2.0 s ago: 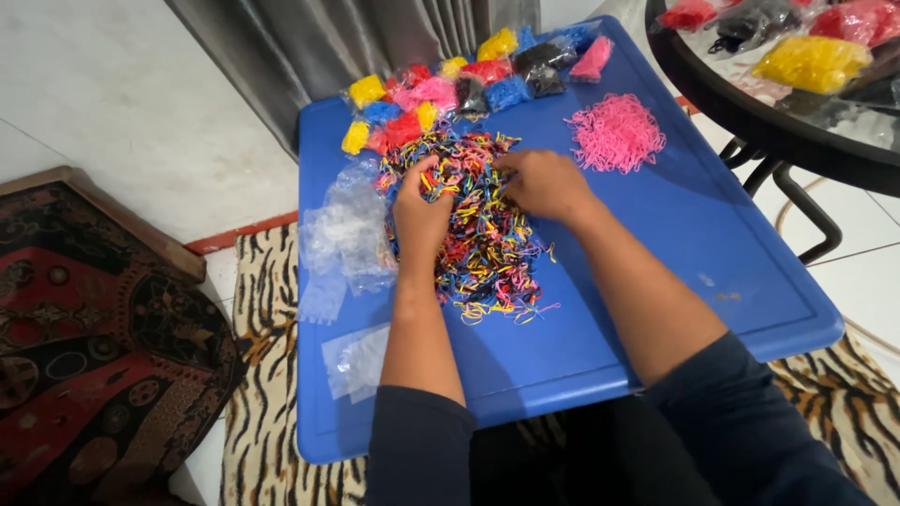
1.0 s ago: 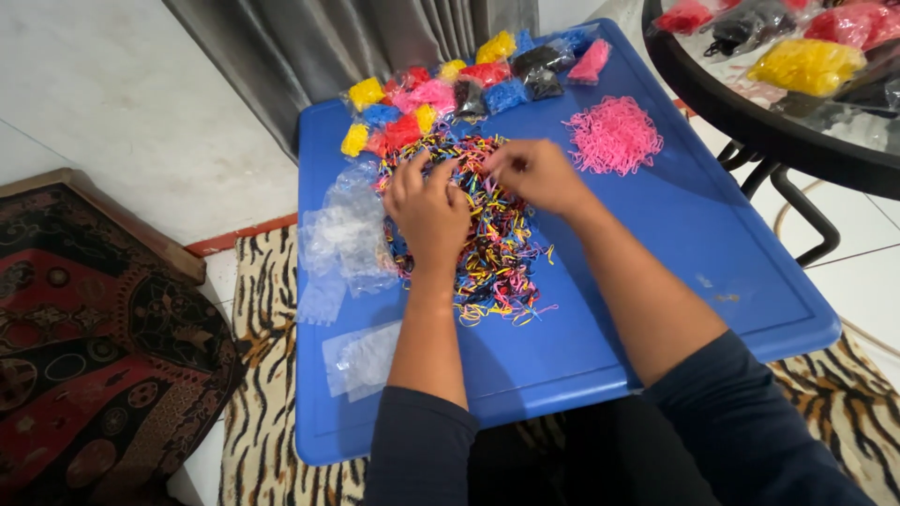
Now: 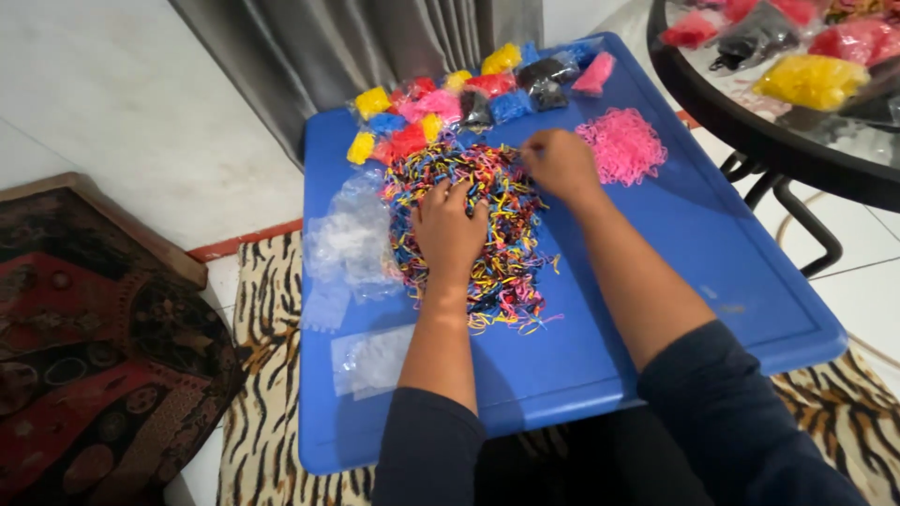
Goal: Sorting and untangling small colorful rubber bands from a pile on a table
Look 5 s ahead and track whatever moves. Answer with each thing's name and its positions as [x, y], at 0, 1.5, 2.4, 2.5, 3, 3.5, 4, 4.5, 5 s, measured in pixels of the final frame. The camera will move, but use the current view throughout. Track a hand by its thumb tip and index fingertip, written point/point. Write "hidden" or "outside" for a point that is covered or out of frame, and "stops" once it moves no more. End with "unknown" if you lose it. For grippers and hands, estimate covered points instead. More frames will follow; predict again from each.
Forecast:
pink rubber band: hidden [472, 185] [492, 167] [493, 168] [490, 172] [485, 178] [494, 181] [575, 157] hidden
left hand: [484, 206]/[469, 185] [456, 210]/[463, 199] [472, 206]/[472, 198] [468, 206]/[467, 199] [464, 188]/[460, 174] [482, 191]/[481, 194] [496, 190]/[493, 192] [466, 197]/[468, 198] [468, 193]/[465, 193]
right hand: [525, 153]/[525, 149] [476, 182]/[463, 170] [492, 172]/[487, 165] [497, 169]/[490, 163] [486, 172]/[483, 172] [486, 170]/[481, 175] [497, 176]/[495, 181] [578, 158]/[574, 151] [478, 183]/[471, 171]

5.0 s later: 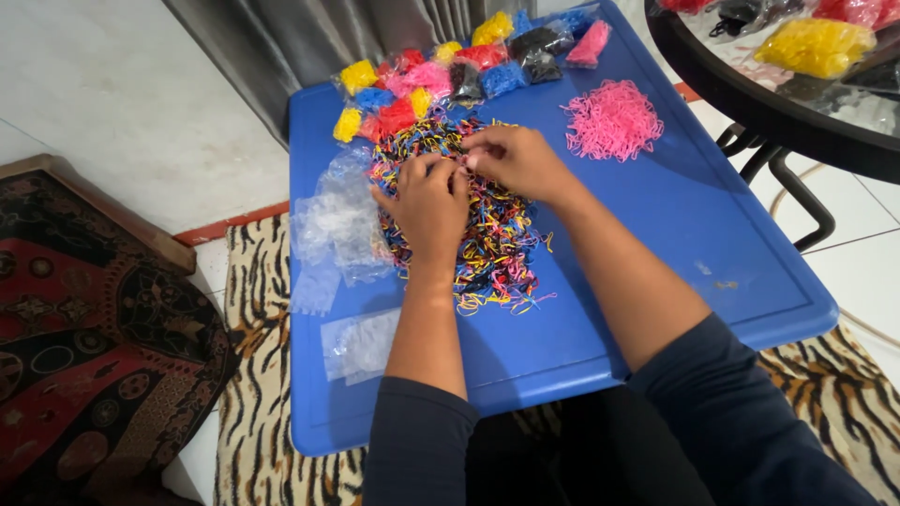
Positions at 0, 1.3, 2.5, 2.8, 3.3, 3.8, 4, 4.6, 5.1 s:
pink rubber band: [464, 163] [468, 169] [461, 163] [501, 138] [555, 133] [550, 137] [547, 138] [547, 138] hidden
left hand: [459, 173]/[456, 174] [458, 174]/[459, 171] [452, 159]/[454, 154] [449, 166]/[447, 150] [465, 184]/[458, 173] [455, 178]/[454, 173] [455, 179]/[454, 175] [464, 164]/[465, 156] [461, 162]/[460, 150]
right hand: [470, 163]/[462, 150] [471, 168]/[465, 162] [465, 166]/[464, 161] [504, 143]/[503, 138] [570, 132]/[563, 130] [485, 160]/[476, 149] [471, 171]/[472, 164] [463, 162]/[460, 162] [479, 148]/[473, 153]

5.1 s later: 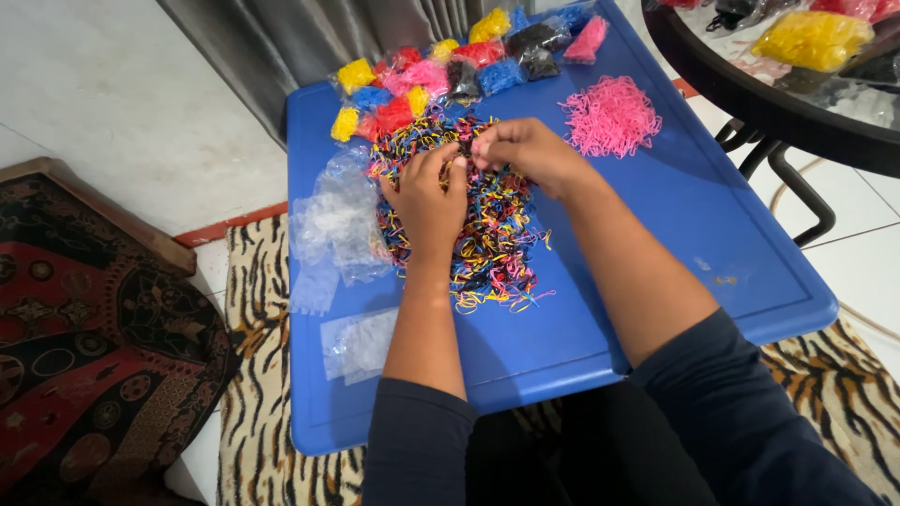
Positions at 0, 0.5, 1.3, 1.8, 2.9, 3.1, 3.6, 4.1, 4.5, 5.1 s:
small clear plastic bag: [357, 346] [357, 346] [357, 346] [335, 371] [349, 353] [364, 345] stops
left hand: [459, 161]/[458, 149] [469, 160]/[471, 158] [454, 171]/[452, 164] [362, 172]/[362, 162] [419, 139]/[430, 124] [511, 156]/[525, 137] [422, 136]/[434, 124] [464, 162]/[424, 152] [444, 160]/[428, 138] [452, 167]/[439, 145]
right hand: [476, 147]/[470, 152] [469, 147]/[462, 147] [551, 129]/[551, 127] [421, 229]/[413, 200] [427, 231]/[434, 218] [430, 233]/[435, 221] [414, 252]/[411, 240] [484, 180]/[482, 159] [468, 170]/[461, 148] [464, 156]/[461, 148]

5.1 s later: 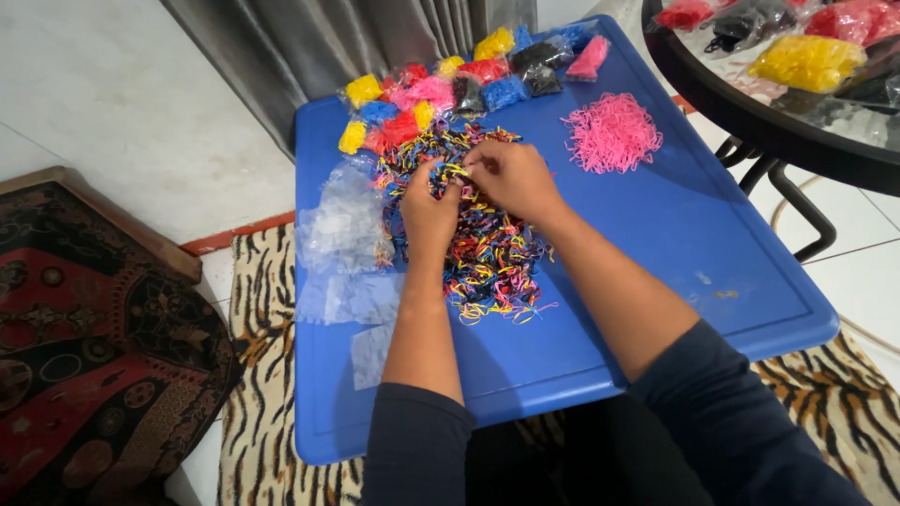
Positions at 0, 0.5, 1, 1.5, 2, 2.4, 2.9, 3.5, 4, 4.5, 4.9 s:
pink rubber band: hidden [471, 169] [529, 138] hidden hidden hidden hidden hidden hidden hidden hidden
pink rubber band: hidden hidden hidden hidden [482, 177] [476, 181] [459, 197] [477, 169] [477, 177] [474, 168] [555, 130]
left hand: [456, 180]/[443, 158] [466, 171]/[466, 166] [456, 172]/[456, 168] [494, 204]/[474, 166] [481, 196]/[467, 171] [481, 193]/[464, 170] [473, 195]/[462, 165] [474, 182]/[469, 172] [467, 179]/[465, 157] [460, 175]/[467, 171] [452, 183]/[455, 178]
right hand: [468, 169]/[465, 162] [467, 169]/[461, 168] [532, 134]/[534, 131] [564, 138]/[570, 135] [479, 177]/[480, 170] [477, 188]/[470, 183] [463, 199]/[459, 196] [473, 171]/[470, 169] [476, 171]/[472, 169] [479, 166]/[473, 163] [567, 136]/[551, 135]

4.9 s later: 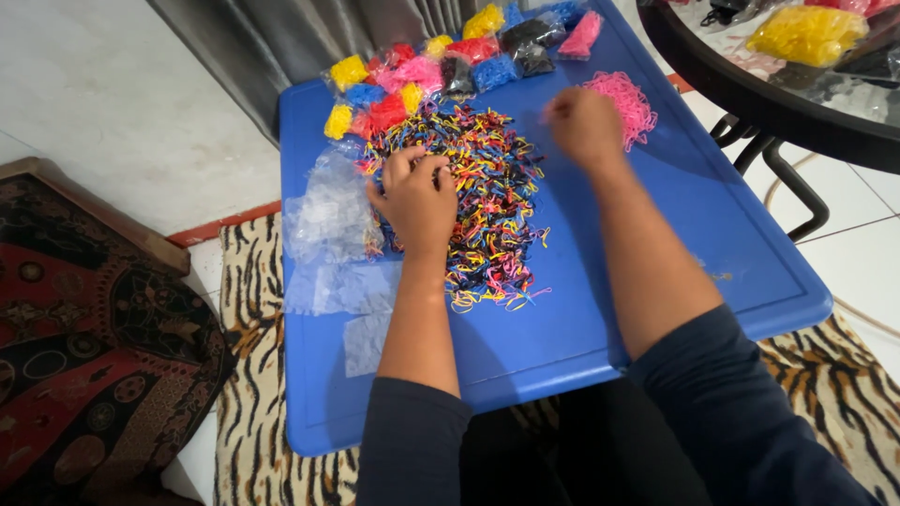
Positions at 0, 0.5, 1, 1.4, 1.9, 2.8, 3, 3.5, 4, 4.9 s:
left hand: [444, 170]/[447, 165] [444, 162]/[447, 150] [441, 187]/[435, 166] [433, 174]/[425, 157] [437, 169]/[428, 145] [446, 161]/[445, 155] [438, 167]/[438, 151] [447, 177]/[445, 172] stops
right hand: [562, 119]/[545, 118] [570, 119]/[572, 113] [461, 213]/[454, 194] [470, 163]/[466, 150] [464, 178]/[463, 173] [450, 169]/[448, 149] [465, 162]/[460, 147] [469, 150]/[467, 143] [467, 154]/[467, 145] [462, 163]/[460, 155]

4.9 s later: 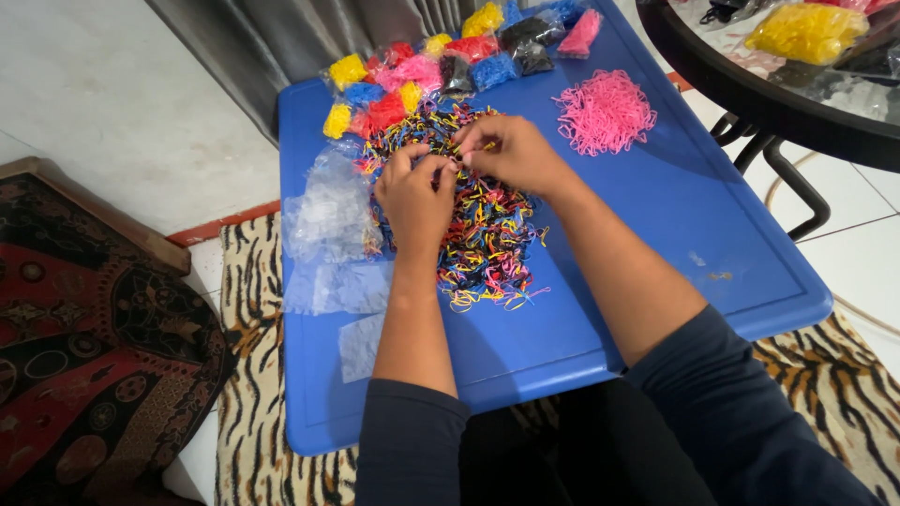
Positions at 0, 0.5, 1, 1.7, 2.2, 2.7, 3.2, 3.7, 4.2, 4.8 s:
pink rubber band: [461, 159] [572, 120] hidden hidden hidden hidden hidden hidden hidden hidden
pink rubber band: hidden hidden hidden [492, 133] [490, 143] [476, 149] [505, 142] [492, 147] [482, 145] [463, 162]
left hand: [449, 168]/[449, 170] [449, 169]/[443, 146] [470, 187]/[485, 169] [451, 168]/[453, 161] [453, 175]/[447, 173] [444, 170]/[437, 151] [506, 215]/[505, 181] [452, 175]/[449, 148] [442, 165]/[437, 143] [436, 172]/[431, 146]
right hand: [461, 161]/[459, 153] [581, 123]/[568, 114] [533, 108]/[540, 123] [489, 138]/[498, 129] [495, 148]/[493, 140] [477, 151]/[474, 147] [504, 145]/[500, 139] [490, 153]/[486, 145] [483, 144]/[475, 145] [465, 168]/[466, 166]

